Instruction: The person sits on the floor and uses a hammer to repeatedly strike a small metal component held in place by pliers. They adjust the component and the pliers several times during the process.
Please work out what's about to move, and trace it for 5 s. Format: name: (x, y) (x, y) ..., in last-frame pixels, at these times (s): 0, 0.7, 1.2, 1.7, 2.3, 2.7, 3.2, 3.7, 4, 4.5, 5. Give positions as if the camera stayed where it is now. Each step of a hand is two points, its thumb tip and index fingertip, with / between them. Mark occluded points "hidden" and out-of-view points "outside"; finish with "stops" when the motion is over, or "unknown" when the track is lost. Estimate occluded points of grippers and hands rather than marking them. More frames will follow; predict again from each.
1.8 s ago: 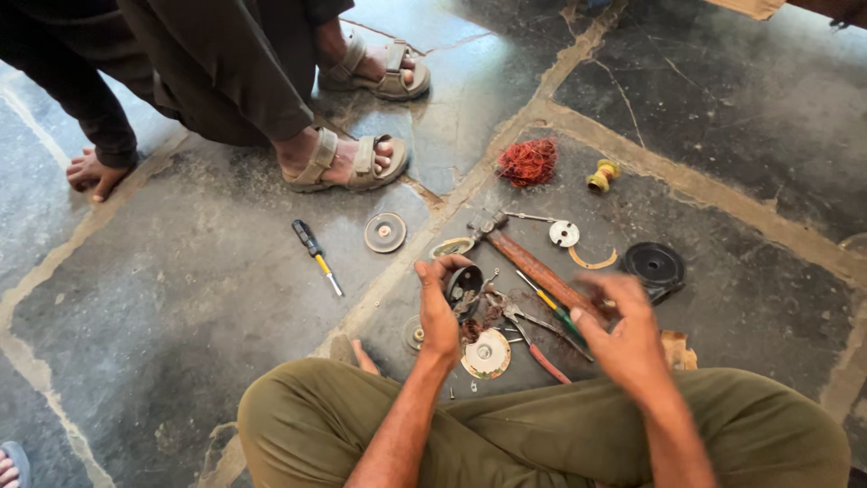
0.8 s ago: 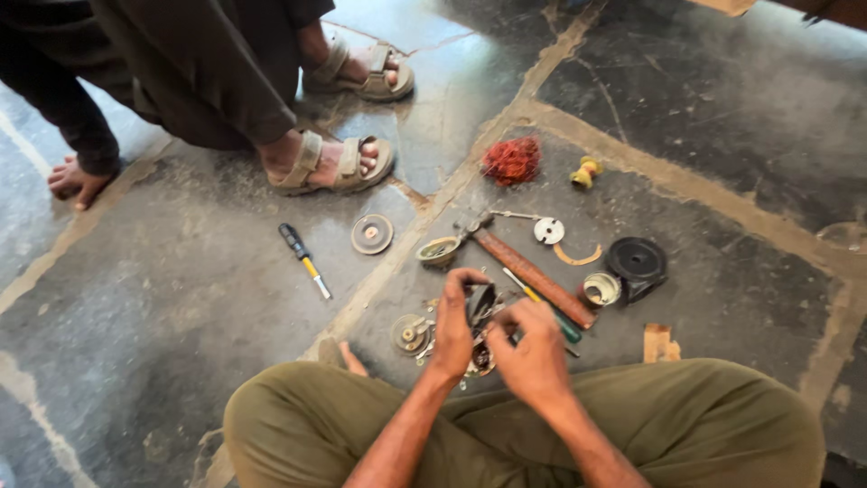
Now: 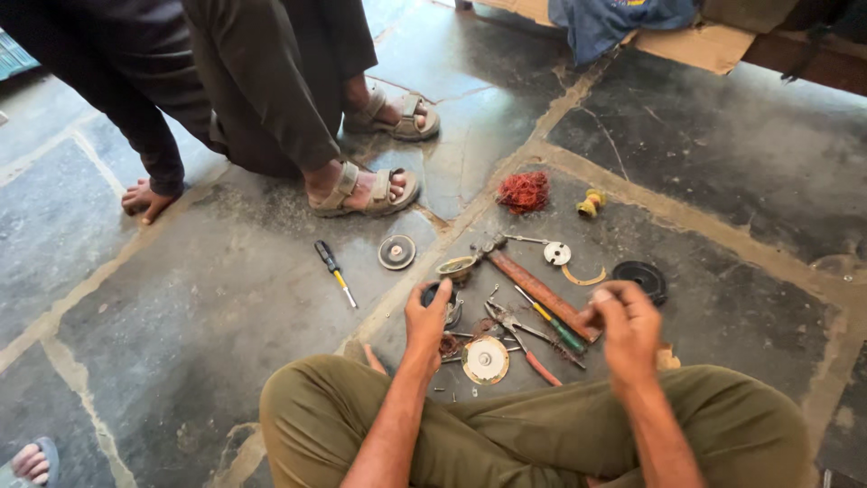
black round metal housing: (442, 304) (449, 302) (490, 320) (411, 281) (382, 324) stops
small dark copper wire bundle: hidden (518, 278) (519, 291) (554, 315) (526, 322) (512, 326) (482, 302) (507, 321) (522, 332) (548, 352) hidden
left hand: (440, 284)/(438, 286) (452, 291)/(458, 287) (513, 336)/(496, 302) (428, 293)/(407, 284) (447, 332)/(417, 273) (550, 365)/(541, 295) (486, 303)/(495, 296) (444, 286)/(451, 278) (508, 308)/(503, 294) (517, 328)/(569, 333) (475, 312)/(516, 320)
right hand: (597, 293)/(587, 293) (536, 302)/(531, 294) (539, 319)/(523, 309) (580, 353)/(558, 372) (532, 332)/(542, 334) (538, 316)/(526, 331) (511, 320)/(507, 300) (482, 360)/(517, 281) (533, 313)/(513, 298) (574, 284)/(555, 297) (502, 322)/(509, 323)

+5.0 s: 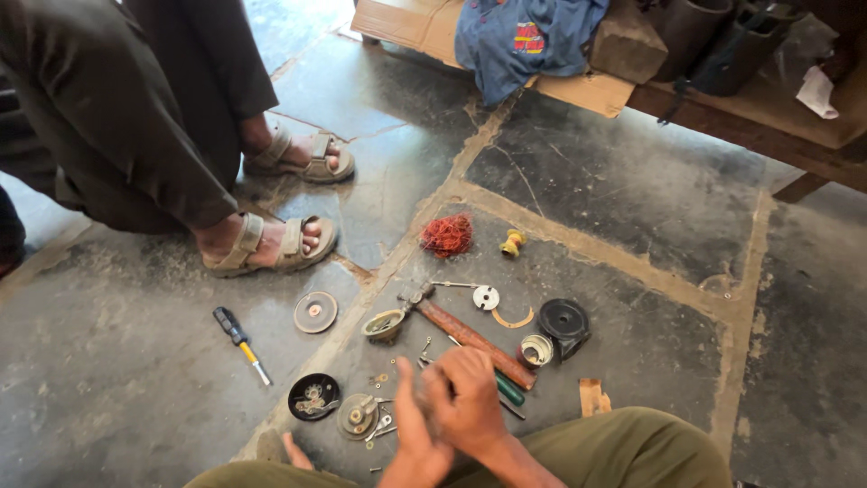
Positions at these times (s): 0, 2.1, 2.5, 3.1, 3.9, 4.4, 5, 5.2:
green and yellow screwdriver: (497, 380) (497, 380) (497, 380) (497, 380) (497, 380) (497, 380) (497, 380) (442, 375)
grey metal disc with hub: (358, 416) (358, 416) (358, 416) (358, 416) (358, 416) (357, 418) (331, 348) (294, 337)
shallow olive metal bowl: (383, 324) (383, 324) (383, 324) (383, 324) (380, 355) (369, 353) stops
small metal cup with red base: (535, 351) (535, 351) (535, 351) (535, 351) (530, 353) (531, 346) (517, 357) (517, 357)
left hand: (402, 362)/(445, 365) (204, 487)/(175, 469) (300, 352)/(278, 339) (339, 363)/(325, 341) (385, 375)/(378, 342) (355, 413)/(358, 384) (355, 357)/(339, 318) (312, 333)/(317, 312)
right hand: (431, 374)/(438, 372) (286, 329)/(280, 361) (426, 368)/(423, 389) (577, 316)/(594, 287) (535, 378)/(531, 324) (536, 365)/(532, 319) (460, 427)/(457, 394) (480, 397)/(477, 377)

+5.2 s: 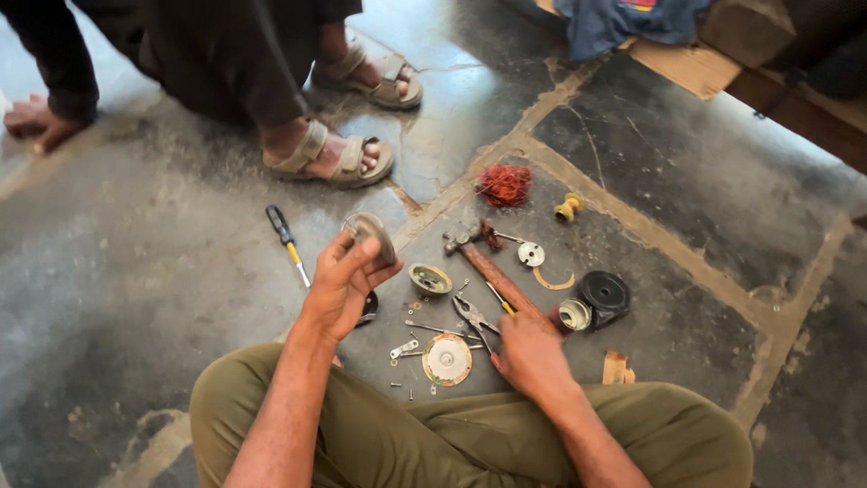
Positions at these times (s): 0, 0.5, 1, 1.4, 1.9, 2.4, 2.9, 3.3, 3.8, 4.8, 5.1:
green and yellow screwdriver: (507, 308) (486, 334) (421, 343) (491, 306) (488, 307) (461, 292) (490, 285) (486, 301) (505, 325) stops
grey metal disc with hub: (371, 240) (321, 247) (342, 252) (402, 286) (428, 297) (430, 299) (423, 280) (404, 256) (381, 294) (412, 329) (415, 327)
white disc with orange rim: (447, 359) (447, 359) (447, 359) (447, 359) (447, 359) (447, 359) (447, 359) (447, 359) (449, 341) (470, 296) (471, 292)
left hand: (374, 246)/(379, 229) (340, 227)/(368, 225) (343, 232)/(377, 227) (411, 275)/(415, 276) (431, 306)/(427, 286) (436, 302)/(429, 288) (392, 269)/(411, 268) (375, 250)/(389, 243) (390, 323)/(386, 278) (411, 351)/(422, 313) (413, 349)/(424, 309)
right hand: (504, 348)/(505, 330) (510, 342)/(520, 324) (457, 379)/(433, 358) (496, 333)/(496, 299) (469, 333)/(468, 308) (454, 328)/(456, 295) (477, 303)/(476, 295) (488, 325)/(492, 304) (453, 375)/(439, 345) (462, 345)/(459, 334) (468, 342)/(460, 333)

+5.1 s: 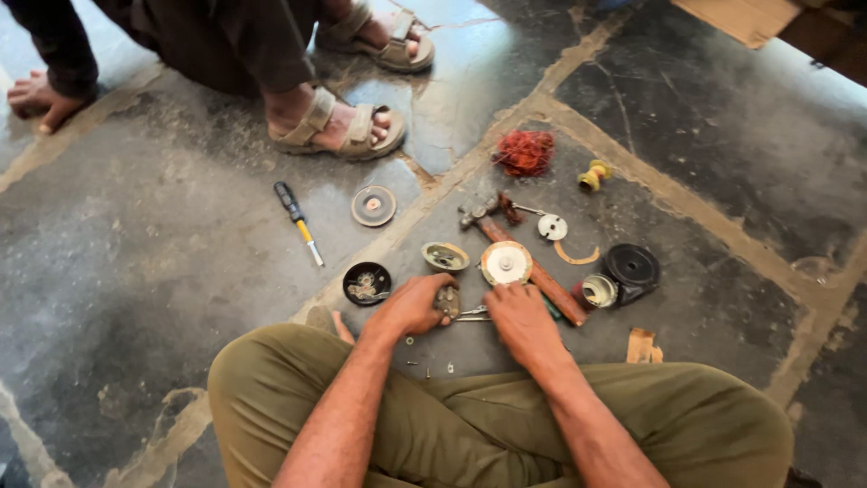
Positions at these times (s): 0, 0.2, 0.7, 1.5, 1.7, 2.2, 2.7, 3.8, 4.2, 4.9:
wooden-handled hammer: (534, 274) (534, 274) (534, 274) (534, 274) (534, 274) (534, 274) (534, 274) (515, 249) (514, 251) (519, 245)
grey metal disc with hub: (447, 301) (444, 297) (447, 294) (448, 289) (452, 290) (452, 285) (457, 278) (453, 270) (451, 269) (458, 279)
left hand: (444, 322)/(454, 283) (447, 315)/(454, 278) (441, 310)/(451, 269) (438, 303)/(454, 264) (447, 309)/(460, 267) (455, 304)/(462, 287) (461, 296)/(458, 284) (457, 286)/(451, 278) (462, 294)/(460, 280) (464, 293)/(462, 283)
right hand: (500, 314)/(492, 305) (493, 316)/(489, 311) (521, 317)/(521, 307) (492, 317)/(481, 304) (490, 318)/(478, 304) (480, 305)/(474, 294) (517, 267)/(530, 257) (524, 267)/(540, 258) (523, 278)/(539, 265) (521, 266)/(525, 262)

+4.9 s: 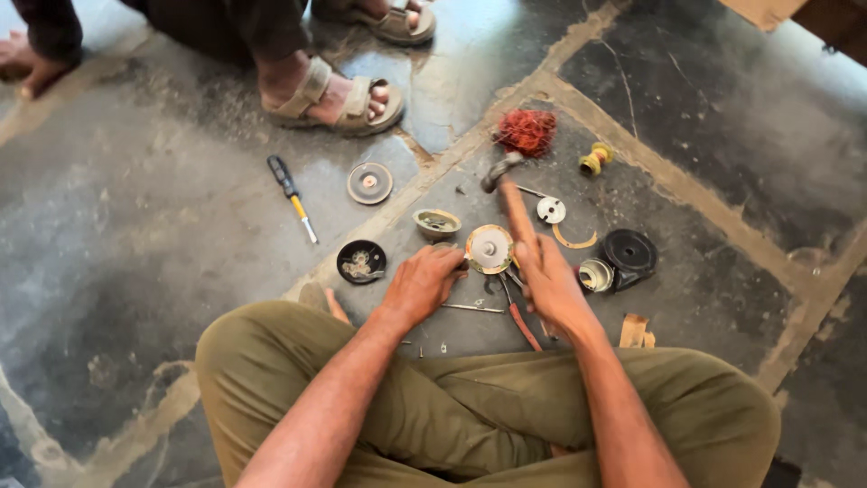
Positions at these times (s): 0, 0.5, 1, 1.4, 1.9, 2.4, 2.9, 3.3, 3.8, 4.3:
wooden-handled hammer: (522, 228) (481, 287) (485, 303) (501, 291) (482, 296) (499, 285) (533, 265) (522, 264) (564, 275) (540, 204)
right hand: (521, 250)/(524, 245) (540, 350)/(549, 283) (542, 365)/(549, 304) (547, 345)/(558, 282) (534, 350)/(535, 283) (549, 349)/(546, 278) (558, 339)/(568, 272) (554, 333)/(564, 263) (567, 337)/(578, 276) (547, 247)/(563, 204)

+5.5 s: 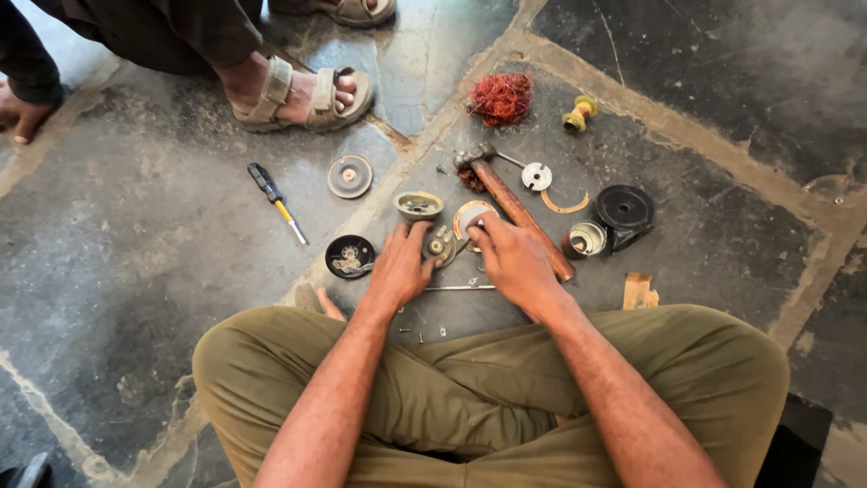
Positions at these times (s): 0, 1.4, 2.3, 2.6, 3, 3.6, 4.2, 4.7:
wooden-handled hammer: (516, 213) (516, 213) (508, 192) (550, 221) (536, 276) (505, 265) (498, 250) (505, 253)
grey metal disc with hub: (439, 245) (449, 250) (453, 248) (460, 247) (461, 248) (460, 247) hidden hidden
left hand: (437, 262)/(428, 221) (459, 265)/(461, 237) (463, 256)/(459, 248) (468, 254)/(467, 245) stops
right hand: (473, 232)/(478, 229) (459, 258)/(457, 246) (513, 210)/(528, 181) (550, 268)/(566, 230) (550, 331)/(569, 262) (525, 319)/(527, 254) (528, 306)/(531, 236) (533, 309)/(535, 238)

